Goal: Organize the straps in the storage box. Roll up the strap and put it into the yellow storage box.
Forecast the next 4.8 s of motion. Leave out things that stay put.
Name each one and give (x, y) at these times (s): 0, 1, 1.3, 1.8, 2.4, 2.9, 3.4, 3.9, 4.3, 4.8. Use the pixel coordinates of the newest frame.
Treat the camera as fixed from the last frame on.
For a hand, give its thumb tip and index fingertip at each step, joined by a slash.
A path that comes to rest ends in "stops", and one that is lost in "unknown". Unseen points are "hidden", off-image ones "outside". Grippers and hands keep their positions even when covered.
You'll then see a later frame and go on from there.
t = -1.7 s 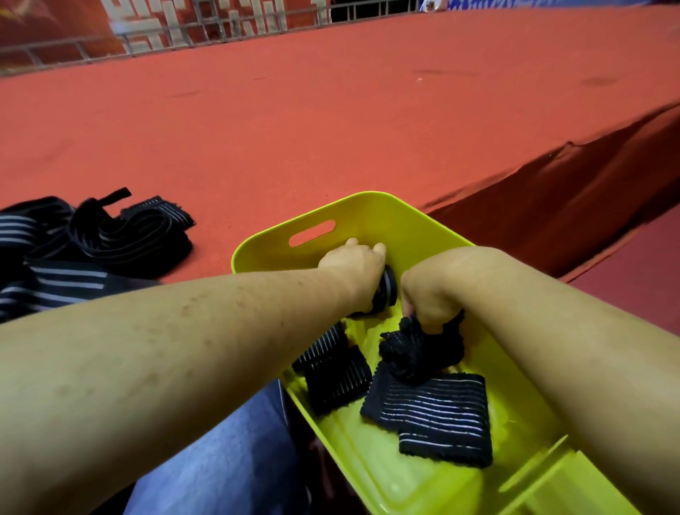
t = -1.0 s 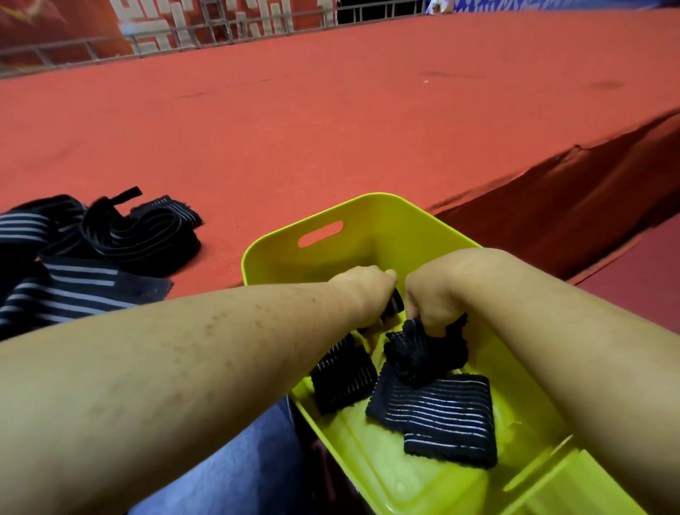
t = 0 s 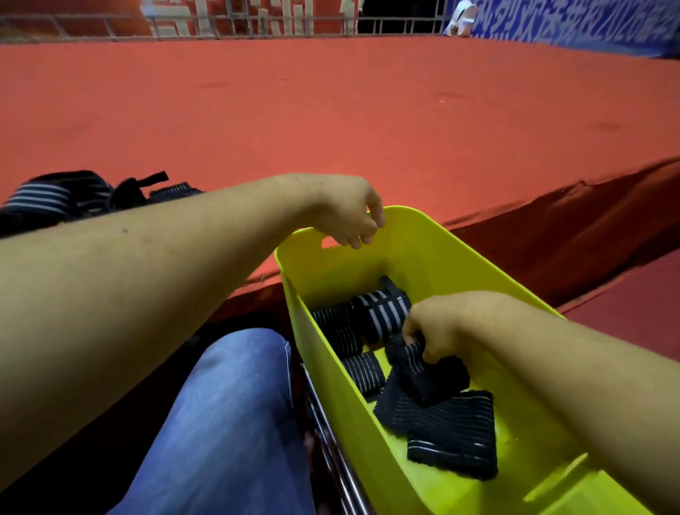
black strap with thin white stripes: (427, 372) (349, 238) (287, 191) (228, 226) (225, 242) (218, 241) (233, 255) (225, 252) (231, 261) (253, 272)
left hand: (367, 223)/(379, 226) (343, 201)/(354, 190) (265, 149)/(267, 147) (211, 203)/(208, 158) (212, 207)/(214, 186) (178, 193)/(184, 165) (204, 195)/(203, 174) (198, 184)/(199, 159) (220, 205)/(216, 178) (219, 207)/(229, 176)
right hand: (430, 354)/(422, 350) (365, 235)/(344, 237) (322, 192)/(290, 185) (226, 174)/(269, 184) (267, 253)/(263, 240) (313, 239)/(294, 230) (242, 227)/(240, 216) (243, 184)/(279, 240) (250, 160)/(230, 199) (278, 210)/(258, 189)

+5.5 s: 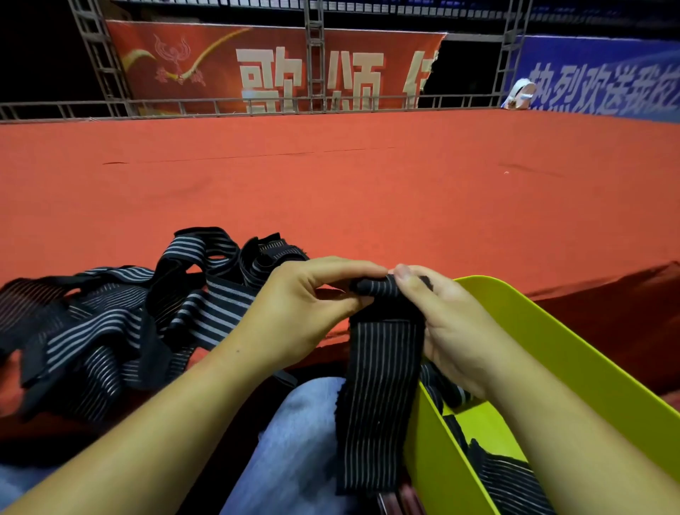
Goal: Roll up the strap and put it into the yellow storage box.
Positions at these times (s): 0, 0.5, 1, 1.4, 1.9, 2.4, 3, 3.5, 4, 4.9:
black strap with thin white stripes: (382, 342) (383, 334) (383, 335) (374, 328) (378, 335) (381, 325) (378, 328) (374, 321) (376, 312) (378, 300)
left hand: (363, 301)/(380, 272) (365, 283)/(379, 282) (363, 306)/(376, 271) (361, 279)/(372, 283) (363, 304)/(374, 276) (373, 313)/(375, 276) (369, 334)/(376, 325) (356, 303)/(362, 272) (356, 280)/(363, 268) (365, 283)/(372, 282)
right hand: (398, 269)/(375, 277) (393, 276)/(383, 268) (393, 275)/(373, 284) (387, 290)/(376, 272) (392, 274)/(365, 282) (394, 280)/(385, 270) (384, 294)/(385, 271) (371, 297)/(372, 277) (372, 302)/(371, 277) (377, 314)/(374, 281)

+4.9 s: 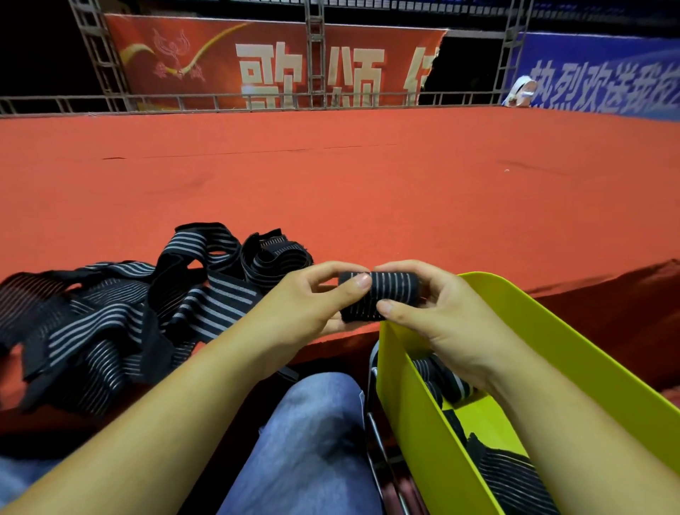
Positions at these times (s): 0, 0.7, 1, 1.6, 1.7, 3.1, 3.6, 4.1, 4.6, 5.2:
black strap with thin white stripes: (379, 295) (426, 291) (474, 304) (515, 347) (516, 356) (487, 412) (481, 405) (479, 405) (481, 397) (481, 397)
black strap with thin white stripes: (508, 478) (508, 478) (508, 478) (508, 478) (508, 478) (508, 478) (508, 478) (508, 478) (552, 510) (568, 476)
left hand: (366, 278)/(374, 278) (413, 291)/(412, 278) (453, 310)/(448, 292) (479, 357)/(466, 320) (477, 353)/(470, 316) (453, 337)/(450, 327) stops
right hand: (378, 309)/(375, 277) (419, 285)/(410, 274) (459, 304)/(447, 282) (477, 356)/(474, 334) (483, 363)/(477, 338) (487, 404)/(479, 393) (490, 421)/(476, 390) (494, 418)/(473, 385) (543, 488)/(560, 446) (550, 443)/(532, 436)

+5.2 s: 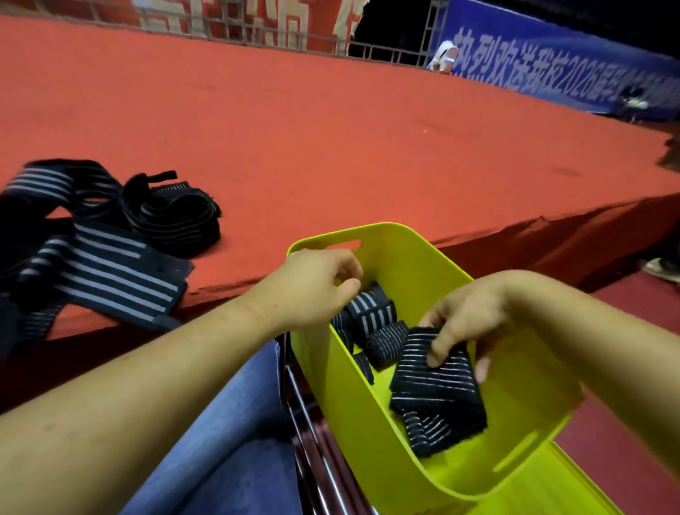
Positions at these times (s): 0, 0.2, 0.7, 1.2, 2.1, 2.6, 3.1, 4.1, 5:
black strap with thin white stripes: (437, 388) (438, 293) outside (66, 265) (84, 329) (117, 329) (103, 321) (146, 336) (142, 330)
yellow plastic storage box: (423, 372) (423, 372) (423, 372) (423, 372) (423, 372) (423, 372) (423, 372) (433, 349) (408, 330)
left hand: (360, 278)/(361, 274) (344, 253)/(350, 249) (193, 156)/(287, 195) (14, 225)/outside (103, 250)/(117, 234) (121, 272)/(128, 254) (113, 252)/(108, 217) (172, 277)/(174, 250) (155, 280)/(158, 255)
right hand: (437, 367)/(424, 364) (448, 278)/(425, 280) (387, 15)/(313, 11) (102, 262)/(122, 287) (148, 275)/(126, 270) (194, 269)/(154, 249) (162, 246)/(140, 246) (317, 293)/(293, 289) (203, 242)/(174, 279)

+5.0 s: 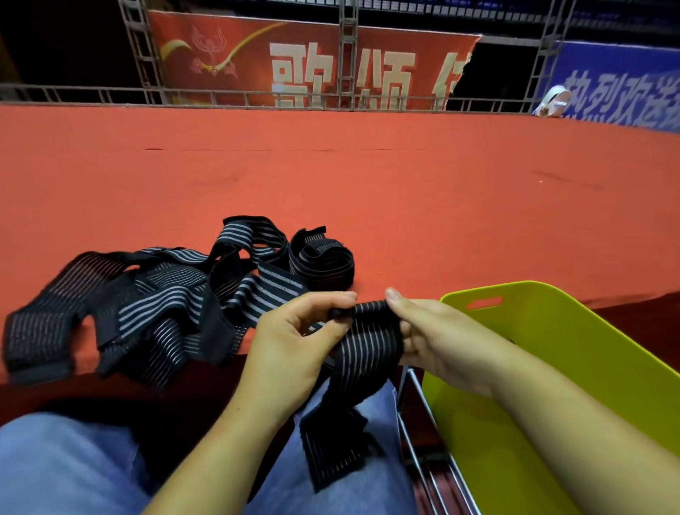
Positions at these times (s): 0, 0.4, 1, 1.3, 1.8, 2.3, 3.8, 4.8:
black strap with thin white stripes: (359, 361) (346, 349) (272, 359) (260, 366) (277, 375) (264, 367) (273, 372) (275, 370)
left hand: (345, 320)/(354, 301) (305, 306)/(321, 279) (229, 311)/(256, 296) (238, 338)/(241, 311) (252, 353)/(260, 319) (242, 340)/(246, 314) (251, 348)/(257, 315) (237, 345)/(254, 318)
right hand: (384, 294)/(355, 320) (359, 290)/(338, 282) (287, 313)/(273, 281) (275, 330)/(267, 314) (294, 333)/(282, 316) (285, 331)/(271, 314) (290, 334)/(279, 321) (284, 334)/(277, 324)

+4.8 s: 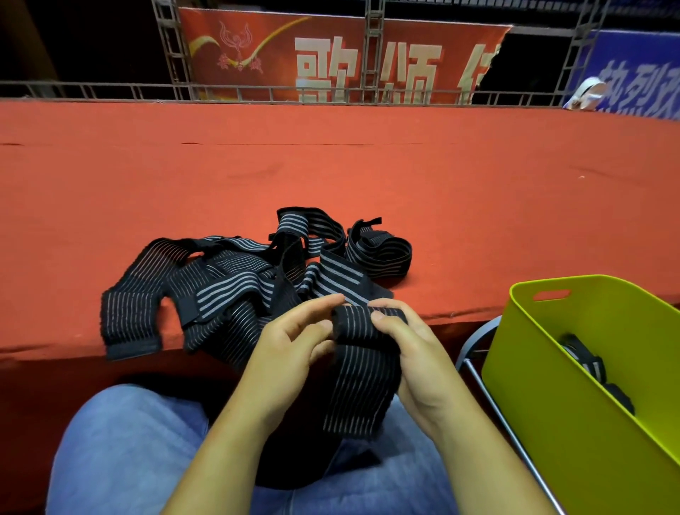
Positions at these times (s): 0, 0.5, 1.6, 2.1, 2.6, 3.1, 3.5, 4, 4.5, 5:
black strap with thin white stripes: (367, 350) (361, 351) (363, 344) (370, 341) (363, 345) (364, 338) (373, 328) (456, 307) (568, 305) (642, 407)
left hand: (329, 325)/(348, 300) (342, 327)/(347, 295) (346, 327)/(348, 290) (350, 333)/(351, 296) (344, 308)/(356, 283) (350, 324)/(361, 315) (355, 336)/(363, 303) (450, 322)/(456, 279) (567, 326)/(576, 276) (609, 365)/(622, 342)
right hand: (372, 317)/(364, 307) (367, 312)/(358, 291) (370, 309)/(355, 303) (371, 318)/(358, 310) (350, 307)/(351, 313) (363, 323)/(360, 306) (365, 334)/(360, 310) (451, 333)/(448, 302) (563, 327)/(566, 305) (666, 424)/(631, 390)

